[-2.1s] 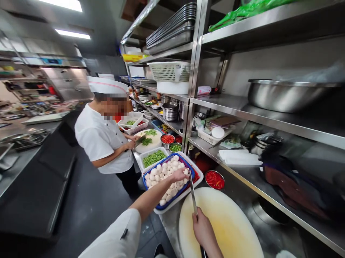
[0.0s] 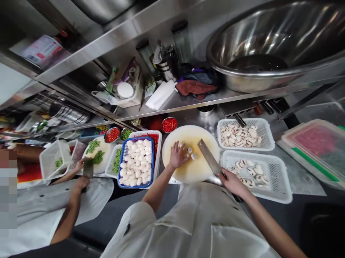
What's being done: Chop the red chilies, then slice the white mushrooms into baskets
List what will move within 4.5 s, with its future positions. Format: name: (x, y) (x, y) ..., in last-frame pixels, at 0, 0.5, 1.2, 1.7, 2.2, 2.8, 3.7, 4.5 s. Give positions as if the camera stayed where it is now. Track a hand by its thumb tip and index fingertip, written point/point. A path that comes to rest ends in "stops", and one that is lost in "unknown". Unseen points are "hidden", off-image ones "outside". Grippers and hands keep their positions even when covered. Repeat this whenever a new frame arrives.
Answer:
steel cleaver: (209, 158) (206, 157) (203, 157) (201, 154) (201, 156) (202, 161) (199, 162) (198, 160)
white mushroom: hidden (190, 149) (192, 150) (193, 151) (194, 150) (198, 149) stops
white mushroom: (190, 150) (189, 142) stops
white mushroom: (194, 156) (196, 154) (196, 154) (196, 154) (196, 154) (187, 156) (186, 155) (186, 153)
left hand: (189, 157)/(184, 145) (193, 157)/(192, 152) (195, 157)/(195, 153) (195, 157)/(195, 154) (196, 157)/(195, 153) (183, 168)/(185, 163) (190, 163)/(190, 157) (190, 164)/(190, 157)
right hand: (218, 173)/(216, 173) (218, 173)/(215, 172) (215, 170)/(213, 169) (213, 167)/(213, 170) (211, 167)/(211, 170) (213, 175)/(213, 179) (212, 176)/(212, 179) (209, 173)/(210, 177)

